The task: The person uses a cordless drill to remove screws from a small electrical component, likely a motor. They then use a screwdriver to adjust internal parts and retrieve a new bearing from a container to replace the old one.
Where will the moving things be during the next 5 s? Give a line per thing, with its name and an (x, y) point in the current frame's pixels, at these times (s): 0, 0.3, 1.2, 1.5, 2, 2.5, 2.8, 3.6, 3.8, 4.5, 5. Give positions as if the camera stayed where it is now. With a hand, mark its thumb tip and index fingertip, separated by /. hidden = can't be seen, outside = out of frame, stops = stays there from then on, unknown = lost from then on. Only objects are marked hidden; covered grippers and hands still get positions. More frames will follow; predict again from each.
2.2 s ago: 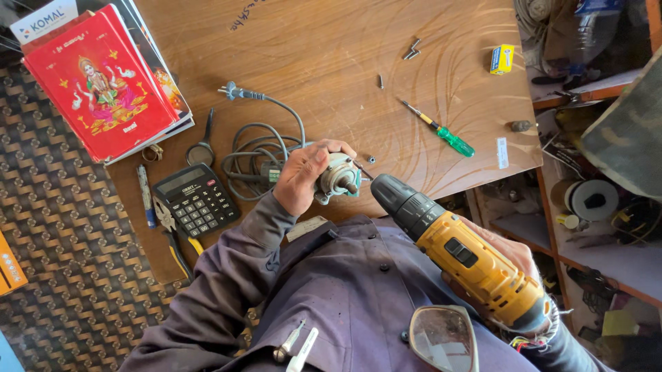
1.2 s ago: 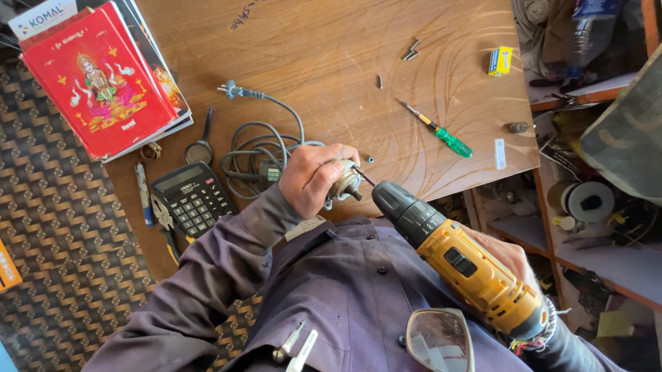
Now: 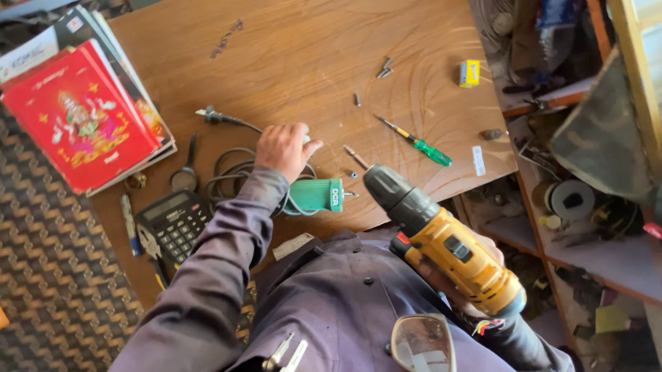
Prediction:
yellow cordless drill: (453, 246) (430, 254) (416, 252) (426, 250) (418, 261) (425, 256) (423, 253) (412, 259) (411, 258) (409, 258) (409, 251)
left hand: (323, 142)/(305, 133) (325, 192)/(329, 145) (374, 221)/(375, 205) (371, 233)/(383, 205) (369, 235)/(373, 216) (376, 214)/(379, 203) (377, 214)/(376, 203) (353, 241)/(361, 220) (357, 234)/(363, 217) (354, 238)/(360, 220) (356, 233)/(366, 210)
right hand: (419, 264)/(425, 236) (410, 263)/(412, 227) (403, 270)/(399, 234) (402, 267)/(401, 233) (399, 272)/(400, 231) (403, 268)/(404, 236) (400, 268)/(401, 235) (393, 271)/(392, 236) (394, 269)/(394, 229) (395, 268)/(392, 235) (394, 266)/(393, 229)

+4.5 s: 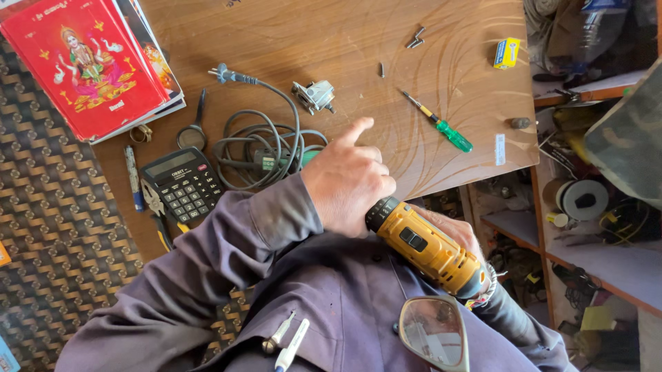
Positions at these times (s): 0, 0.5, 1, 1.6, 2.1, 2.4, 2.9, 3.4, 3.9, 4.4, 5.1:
yellow cordless drill: (420, 242) (421, 234) (414, 242) (415, 237) (443, 210) (448, 210) (448, 215) (438, 231) (434, 232) (437, 225) (437, 221)
silver metal grinder gear head: (316, 96) (316, 96) (316, 96) (316, 96) (319, 91) (307, 90) (283, 104) (297, 124) (310, 127) (309, 123) (308, 122)
left hand: (364, 218)/(371, 199) (366, 212)/(378, 189) (352, 228)/(364, 208) (373, 219)/(378, 193) (329, 110)/(309, 79) (317, 103)/(309, 91) (292, 121)/(310, 98) (283, 115)/(309, 97) (297, 102)/(331, 105) (295, 104)/(324, 98) (284, 106)/(311, 92)
right hand: (404, 251)/(404, 217) (403, 249)/(405, 210) (399, 250)/(398, 219) (402, 250)/(400, 217) (422, 238)/(422, 211) (426, 237)/(430, 209) (419, 236)/(420, 205) (419, 248)/(425, 204) (417, 249)/(421, 202) (420, 248)/(421, 203) (413, 248)/(411, 222)

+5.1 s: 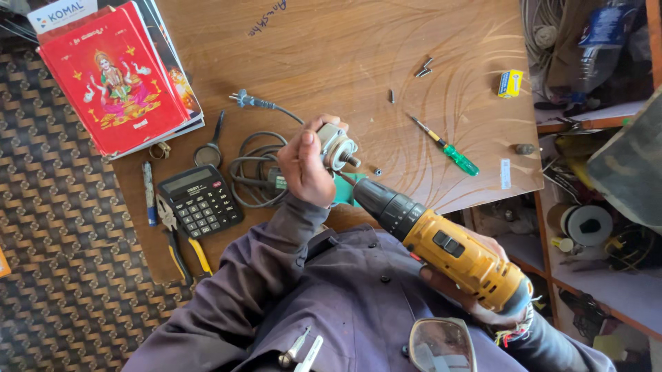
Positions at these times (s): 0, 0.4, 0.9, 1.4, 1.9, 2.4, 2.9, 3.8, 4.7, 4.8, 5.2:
yellow cordless drill: (449, 248) (443, 249) (441, 253) (449, 271) (461, 256) (459, 254) (462, 254) (442, 265) stops
silver metal grinder gear head: (337, 148) (343, 142) (345, 146) (330, 150) (342, 162) (345, 162) (344, 164) (345, 161) (346, 166) (346, 167) (347, 175)
left hand: (309, 130)/(334, 118) (316, 122)/(344, 115) (323, 126)/(346, 122) (308, 128)/(333, 134) (322, 139)/(346, 143) (325, 139)/(349, 146) (331, 146)/(346, 145) (339, 142)/(351, 147) (337, 138)/(352, 149) (338, 139)/(351, 150) (343, 144)/(349, 161)
right hand: (424, 273)/(423, 248) (422, 271)/(421, 238) (420, 272)/(419, 227) (445, 289)/(441, 240) (442, 271)/(453, 224) (436, 269)/(446, 226) (437, 268)/(437, 228) (435, 271)/(438, 225) (433, 277)/(436, 237) stops

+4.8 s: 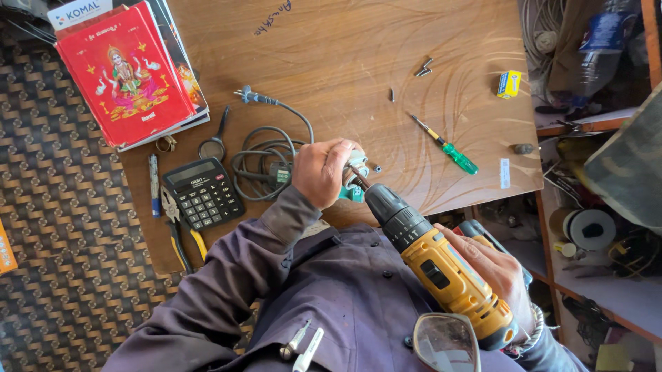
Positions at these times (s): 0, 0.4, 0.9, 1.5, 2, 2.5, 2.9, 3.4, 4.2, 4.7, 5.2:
yellow cordless drill: (443, 269) (441, 270) (438, 272) (438, 271) (452, 269) (454, 250) (455, 241) (460, 239) (466, 222) (470, 221) (366, 43)
silver metal grinder gear head: (353, 168) (353, 176) (351, 180) (350, 184) (333, 165) (328, 157) (331, 160) (332, 162) (327, 155) (315, 155) (289, 187)
left hand: (345, 140)/(358, 152) (350, 146)/(355, 163) (352, 153)/(351, 167) (352, 153)/(346, 170) (328, 134)/(335, 150) (309, 130)/(334, 135) (312, 135)/(338, 140) (314, 144)/(333, 138) (308, 142)/(330, 135) (291, 130)/(311, 132) (272, 179)/(288, 167)
right hand: (435, 282)/(439, 244) (435, 285)/(438, 243) (437, 281)/(432, 226) (449, 277)/(432, 224) (461, 278)/(444, 225) (440, 274)/(442, 221) (438, 270)/(439, 214) (442, 269)/(434, 208) (442, 250)/(430, 195) (446, 244)/(427, 194) (362, 73)/(345, 25)

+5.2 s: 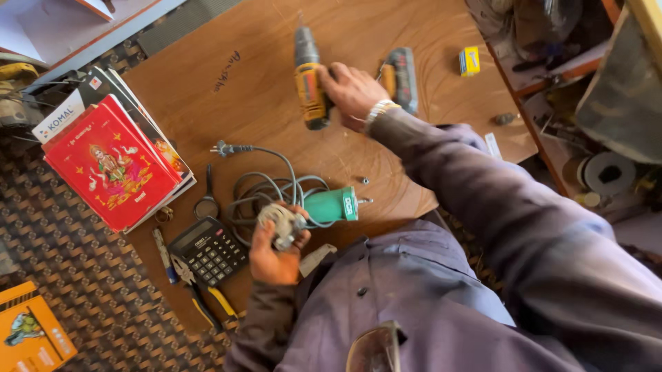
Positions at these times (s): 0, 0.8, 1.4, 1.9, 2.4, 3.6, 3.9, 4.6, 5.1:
silver metal grinder gear head: (282, 225) (314, 200) (341, 199) (349, 206) (348, 212) (340, 200) (340, 201) (340, 209) (341, 210)
green-handled screwdriver: (438, 153) (442, 146) (425, 226) (422, 228) (416, 236) (398, 243) (401, 244) (399, 245) (392, 252)
left hand: (264, 220)/(280, 206) (281, 188)/(320, 183) (317, 176)/(346, 180) (338, 182)/(355, 188) (348, 192)/(348, 193) (323, 173)/(337, 190) (326, 172)/(340, 191) (336, 181)/(332, 201) (333, 188)/(336, 190)
right hand: (344, 106)/(321, 65) (454, 164)/(457, 146) (440, 246)/(437, 214) (439, 250)/(434, 220) (421, 254)/(424, 234) (409, 262)/(399, 234) (411, 264)/(403, 236) (423, 262)/(397, 238) (397, 271)/(393, 246)

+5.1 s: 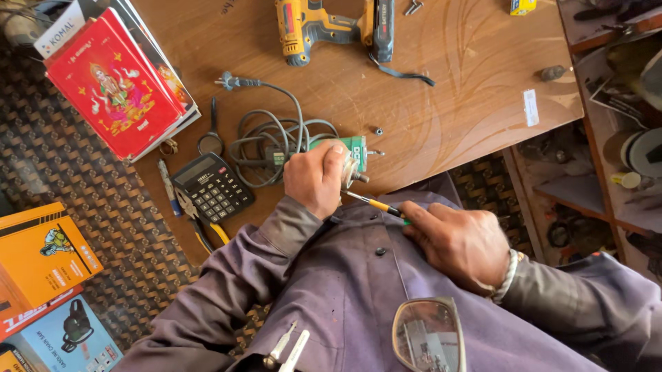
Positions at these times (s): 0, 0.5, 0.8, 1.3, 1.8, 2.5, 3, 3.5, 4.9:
silver metal grinder gear head: (348, 170) (348, 189) (334, 184) (343, 188) (347, 192) (319, 172) (329, 173) (335, 177) (331, 160)
green-handled screwdriver: (402, 215) (401, 220) (430, 194) (417, 208) (422, 216) (423, 198) (414, 205) (413, 206) (441, 125)
left hand: (337, 146)/(343, 149) (340, 163)/(348, 173) (310, 161)/(336, 162) (326, 168)/(352, 171) (340, 175)/(354, 174) (297, 150)/(327, 152) (308, 146)/(339, 155) (317, 150)/(344, 162) (311, 137)/(340, 145)
right hand: (406, 235)/(403, 208) (410, 239)/(399, 212) (442, 221)/(433, 188) (429, 231)/(421, 199) (427, 236)/(423, 208) (430, 223)/(423, 190) (422, 225)/(412, 197) (436, 226)/(413, 201) (444, 140)/(441, 118)

